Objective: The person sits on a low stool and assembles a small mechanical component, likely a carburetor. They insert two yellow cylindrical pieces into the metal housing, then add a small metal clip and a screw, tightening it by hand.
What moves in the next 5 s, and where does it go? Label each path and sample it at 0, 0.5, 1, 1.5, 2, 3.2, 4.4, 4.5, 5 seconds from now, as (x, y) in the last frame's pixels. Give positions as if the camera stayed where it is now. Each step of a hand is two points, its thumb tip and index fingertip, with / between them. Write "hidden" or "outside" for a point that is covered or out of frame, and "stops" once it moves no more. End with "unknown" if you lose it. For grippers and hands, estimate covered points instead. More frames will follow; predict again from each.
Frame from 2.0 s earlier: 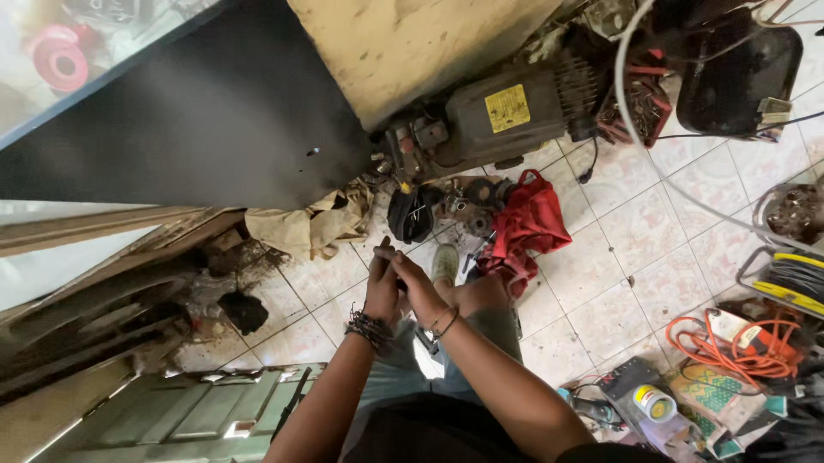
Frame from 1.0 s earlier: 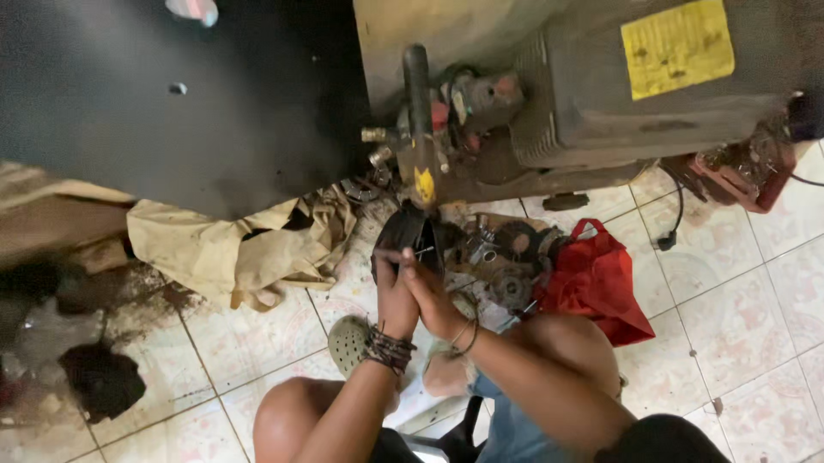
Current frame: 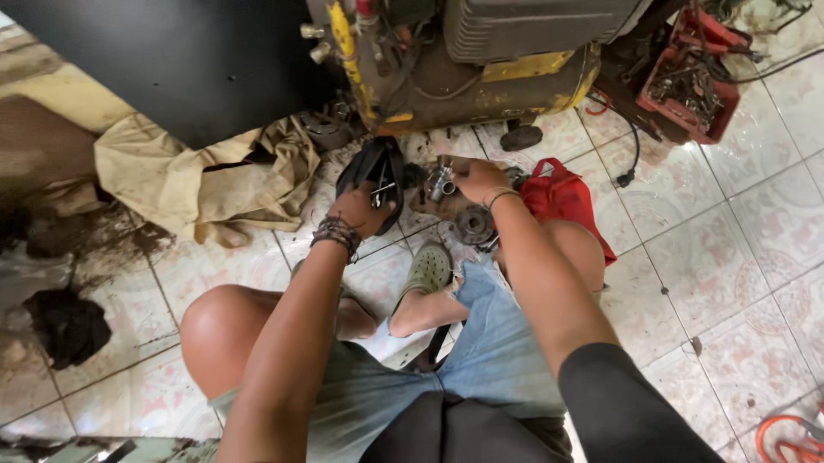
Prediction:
silver carburetor body: (440, 181) (440, 181) (440, 181) (440, 181) (444, 180) (439, 155) (373, 163) (374, 165) (385, 167)
left hand: (392, 204)/(372, 193) (424, 187)/(405, 199) (418, 185)/(409, 181) (415, 191)/(408, 185) (405, 212)/(392, 199) (422, 137)/(414, 128) (344, 147)/(367, 121) (346, 149)/(366, 120) (362, 150)/(382, 124)
right hand: (446, 177)/(467, 177) (488, 210)/(495, 216) (479, 237)/(490, 242) (484, 233)/(488, 242) (445, 186)/(463, 178) (444, 174)/(468, 155) (405, 145)/(398, 138) (404, 152)/(398, 146) (399, 168)/(399, 157)

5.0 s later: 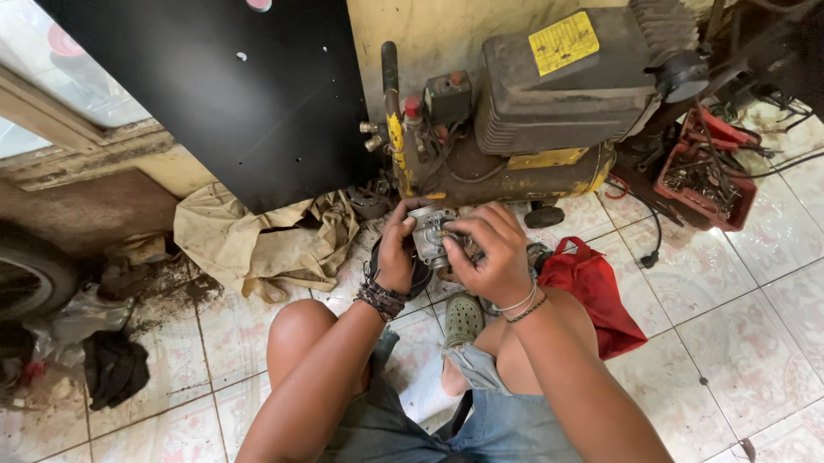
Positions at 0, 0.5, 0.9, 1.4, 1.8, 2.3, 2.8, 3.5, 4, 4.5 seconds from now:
silver carburetor body: (431, 235) (431, 239) (427, 234) (425, 228) (432, 226) (417, 230) (424, 243) (433, 236) (446, 243) (427, 227)
left hand: (411, 220)/(429, 200) (407, 220)/(425, 207) (402, 225)/(411, 198) (399, 231)/(403, 195) (407, 234)/(409, 196) (387, 231)/(393, 192) (398, 240)/(415, 194) (413, 244)/(423, 197) (441, 248)/(438, 207) (419, 219)/(412, 213)
right hand: (446, 236)/(446, 228) (447, 234)/(442, 230) (453, 228)/(446, 224) (447, 234)/(448, 230) (449, 236)/(457, 237) (446, 236)/(444, 229) (450, 247)/(451, 239) (456, 229)/(459, 221) (462, 229)/(467, 224) (504, 222)/(506, 230)

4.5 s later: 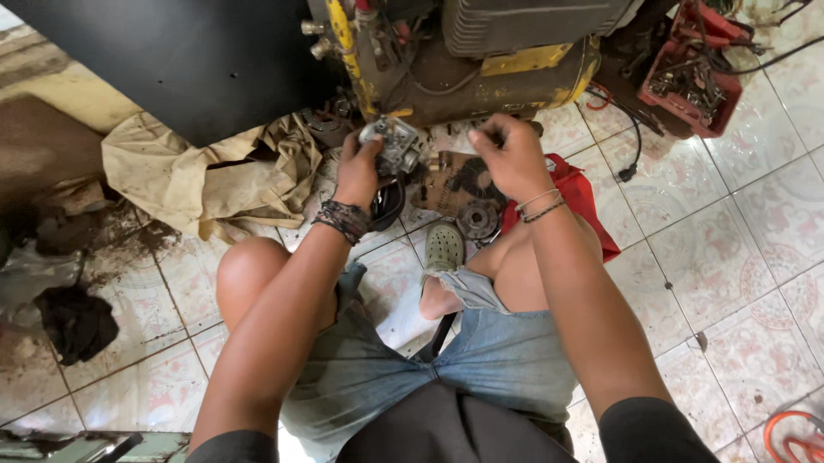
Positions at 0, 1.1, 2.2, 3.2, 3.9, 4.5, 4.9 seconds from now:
silver carburetor body: (391, 144) (401, 182) (394, 173) (354, 98) (305, 101) (326, 86) (329, 67)
small metal needle valve: hidden hidden hidden (421, 53) (369, 52) (384, 65) (412, 31)
left hand: (381, 135)/(374, 130) (386, 184)/(389, 186) (381, 168)/(366, 175) (328, 89)/(334, 72) (275, 99)/(277, 79) (293, 79)/(299, 62) (297, 63)/(309, 42)
right hand: (476, 132)/(479, 141) (440, 183)/(438, 183) (436, 184)/(446, 187) (424, 44)/(409, 42) (374, 58)/(356, 37) (385, 66)/(368, 54) (411, 29)/(388, 12)

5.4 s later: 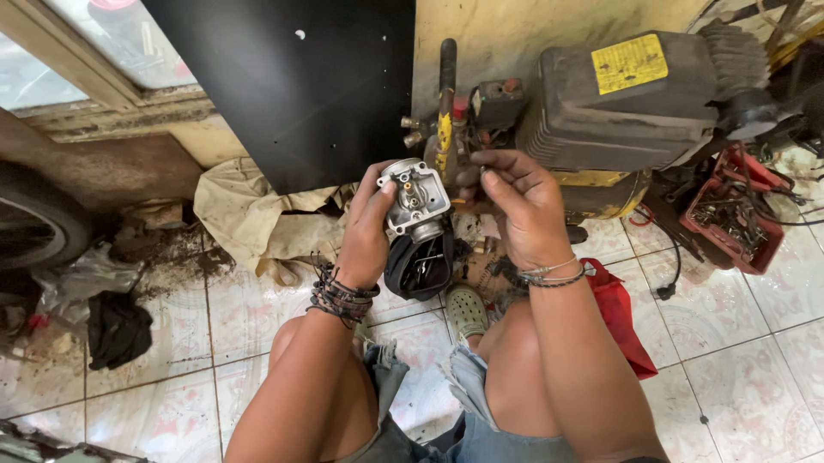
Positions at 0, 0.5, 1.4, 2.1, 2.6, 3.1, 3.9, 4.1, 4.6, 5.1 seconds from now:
silver carburetor body: (415, 198) (421, 204) (444, 217) (443, 226) stops
small metal needle valve: (483, 170) (488, 172) (464, 192) (453, 207) (452, 212) (449, 211) hidden hidden hidden hidden
left hand: (387, 182)/(401, 158) (398, 188)/(408, 160) (427, 198)/(436, 170) (435, 202)/(440, 176) (437, 207)/(441, 185) (435, 207)/(442, 186) (435, 207)/(444, 184) (430, 201)/(441, 177) (440, 207)/(450, 177) (443, 206)/(449, 175)
right hand: (487, 175)/(478, 157) (498, 168)/(490, 163) (471, 193)/(472, 184) (462, 199)/(456, 200) (462, 205)/(456, 205) (457, 205)/(451, 203) (450, 210)/(453, 205) (455, 203)/(452, 198) (460, 206)/(455, 203) (461, 212)/(458, 210)

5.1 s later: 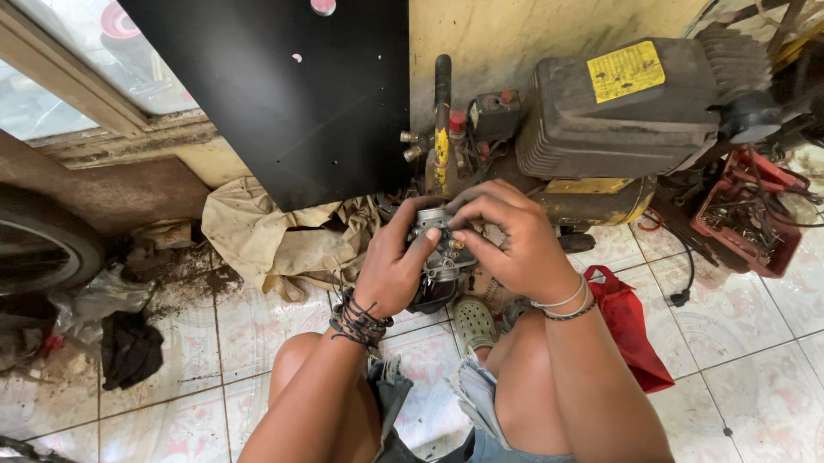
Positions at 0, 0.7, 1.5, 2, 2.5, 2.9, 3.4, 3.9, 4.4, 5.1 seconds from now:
silver carburetor body: (440, 244) (439, 226) (445, 245) (441, 242) (438, 241) (462, 244) (458, 271) (456, 280) (445, 271) (415, 234)
pale yellow twin carburetor float: hidden hidden hidden hidden hidden hidden hidden hidden (492, 253) (481, 180)
left hand: (437, 224)/(443, 192) (441, 220)/(433, 176) (439, 226)/(446, 189) (437, 229)/(440, 188) (433, 228)/(436, 187) (448, 223)/(450, 209) (455, 261)/(457, 252) (448, 274)/(454, 268) (433, 266)/(434, 259) (400, 224)/(414, 204)
right hand: (455, 229)/(452, 227) (461, 228)/(458, 226) (460, 230)/(454, 226) (462, 228)/(450, 227) (451, 227)/(448, 218) (487, 210)/(474, 201) (505, 270)/(511, 275) (489, 263)/(489, 265) (487, 258)/(494, 252) (480, 201)/(485, 134)

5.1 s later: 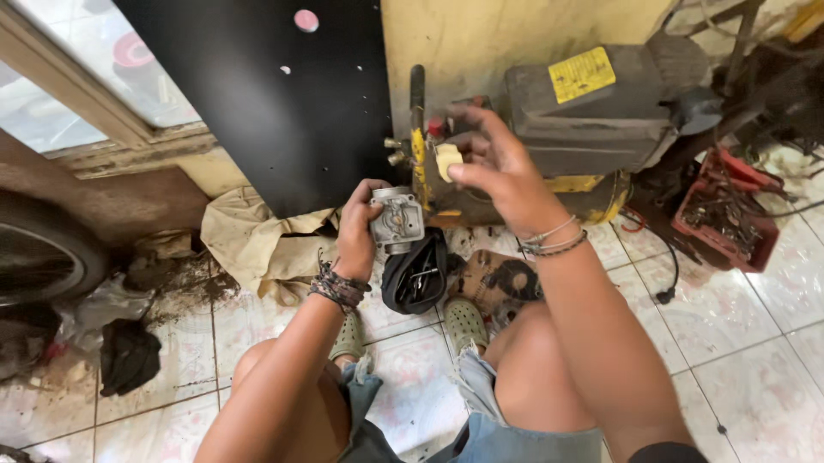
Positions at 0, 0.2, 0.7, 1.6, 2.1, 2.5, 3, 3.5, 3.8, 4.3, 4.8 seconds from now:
silver carburetor body: (397, 219) (392, 227) (398, 235) (392, 233) (398, 241) (403, 251) (415, 253) (401, 243) (403, 245) (399, 246) (404, 255)
pale yellow twin carburetor float: (448, 161) (430, 172) (430, 180) (413, 179) (414, 190) (407, 203) (402, 207) (391, 197) (395, 183) (404, 191) (400, 198)
left hand: (382, 209)/(395, 192) (378, 216)/(394, 197) (378, 218)/(399, 202) (373, 215)/(395, 197) (384, 203)/(406, 206) (395, 201)/(412, 209) (398, 207)/(413, 192) (384, 198)/(403, 191) (388, 201)/(411, 203) (392, 204)/(405, 216) (390, 196)/(423, 197)
right hand: (447, 177)/(450, 121) (436, 167)/(416, 150) (436, 175)/(425, 163) (431, 201)/(425, 157) (413, 196)/(423, 174) (401, 196)/(416, 190) (404, 195)/(395, 181) (401, 215)/(387, 166) (408, 212)/(398, 147) (423, 200)/(406, 146) (415, 207)/(397, 156)

